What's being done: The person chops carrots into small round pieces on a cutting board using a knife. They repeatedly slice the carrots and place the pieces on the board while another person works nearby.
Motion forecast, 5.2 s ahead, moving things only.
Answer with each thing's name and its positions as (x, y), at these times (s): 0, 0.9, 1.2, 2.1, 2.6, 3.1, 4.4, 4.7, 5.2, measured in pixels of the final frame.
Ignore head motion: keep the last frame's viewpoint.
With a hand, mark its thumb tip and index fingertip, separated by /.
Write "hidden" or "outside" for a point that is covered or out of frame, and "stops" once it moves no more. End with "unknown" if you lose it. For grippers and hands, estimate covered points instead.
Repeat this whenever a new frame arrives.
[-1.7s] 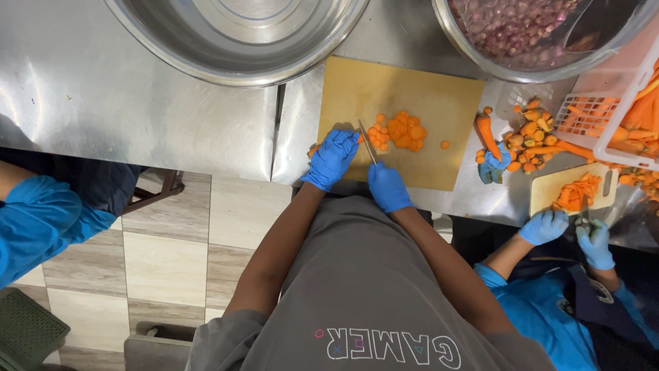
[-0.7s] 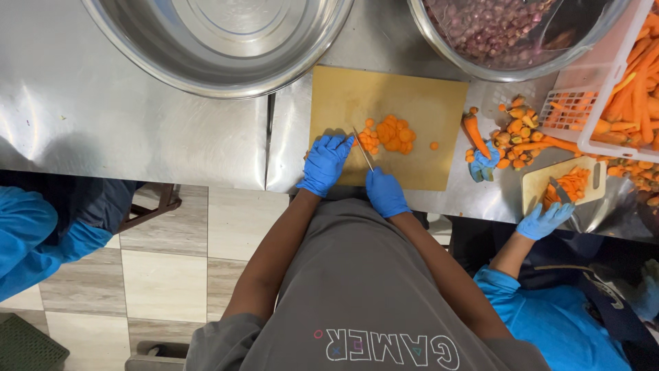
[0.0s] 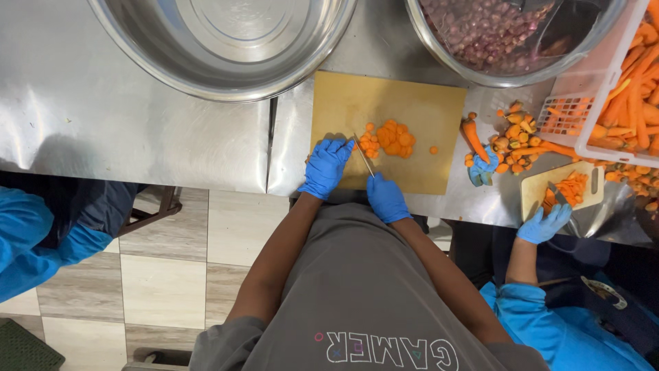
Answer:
carrot: (334, 151) (335, 151) (335, 149) (336, 151) (343, 152) stops
left hand: (343, 154)/(352, 140) (348, 155)/(349, 140) (348, 154)/(347, 139) (349, 154)/(349, 140) (355, 156)/(357, 142) stops
right hand: (371, 178)/(377, 183) (372, 177)/(378, 181) (371, 175)/(378, 180) (367, 168)/(372, 174) (377, 176)/(383, 182) (375, 175)/(381, 180) (374, 175)/(379, 181) (368, 165)/(372, 172) (375, 177)/(381, 183)

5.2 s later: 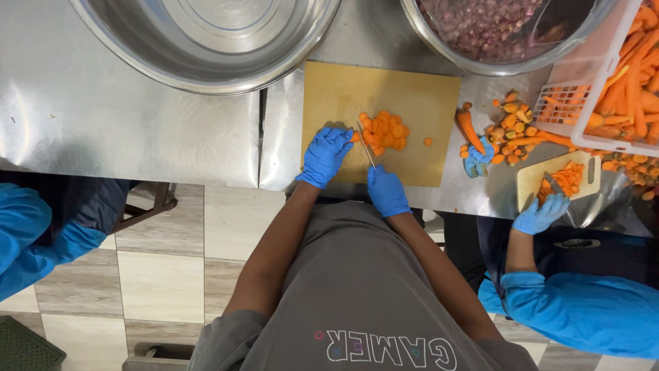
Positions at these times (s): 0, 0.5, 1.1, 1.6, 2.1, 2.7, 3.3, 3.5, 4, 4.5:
small kitchen knife: (368, 150) (369, 150) (366, 148) (358, 136) (365, 153) (359, 141) (363, 151) (364, 152) (373, 144) (368, 145)
carrot: (342, 143) (342, 143) (342, 142) (342, 141) (342, 143) (346, 144) (355, 144) (357, 144) (355, 135) (349, 136)
right hand: (372, 169)/(378, 174) (372, 166)/(380, 172) (369, 166)/(376, 172) (362, 155)/(367, 162) (369, 171)/(375, 176) (363, 159)/(366, 168) (370, 173)/(374, 175) (370, 170)/(374, 173) (375, 168)/(380, 172) (373, 166)/(379, 170)

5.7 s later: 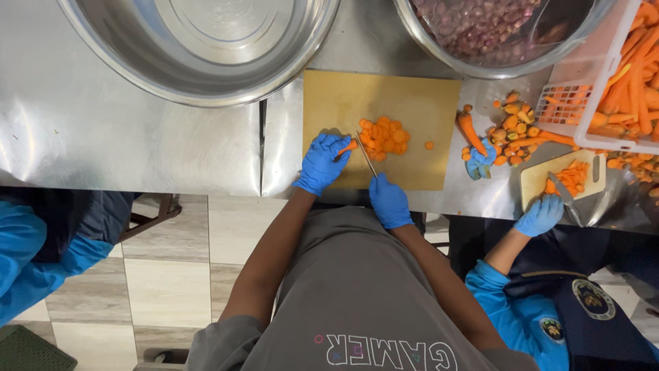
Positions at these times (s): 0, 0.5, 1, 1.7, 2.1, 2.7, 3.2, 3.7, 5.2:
small kitchen knife: (369, 159) (366, 158) (357, 143) (364, 159) (356, 143) (363, 157) (360, 151) (362, 157) (364, 158)
right hand: (373, 179)/(380, 184) (372, 179)/(379, 183) (364, 164)/(371, 168) (369, 180)/(376, 184) (362, 165)/(369, 167) (369, 179)/(376, 183) (365, 170)/(371, 175) (368, 178)/(374, 182) (370, 179)/(377, 183)

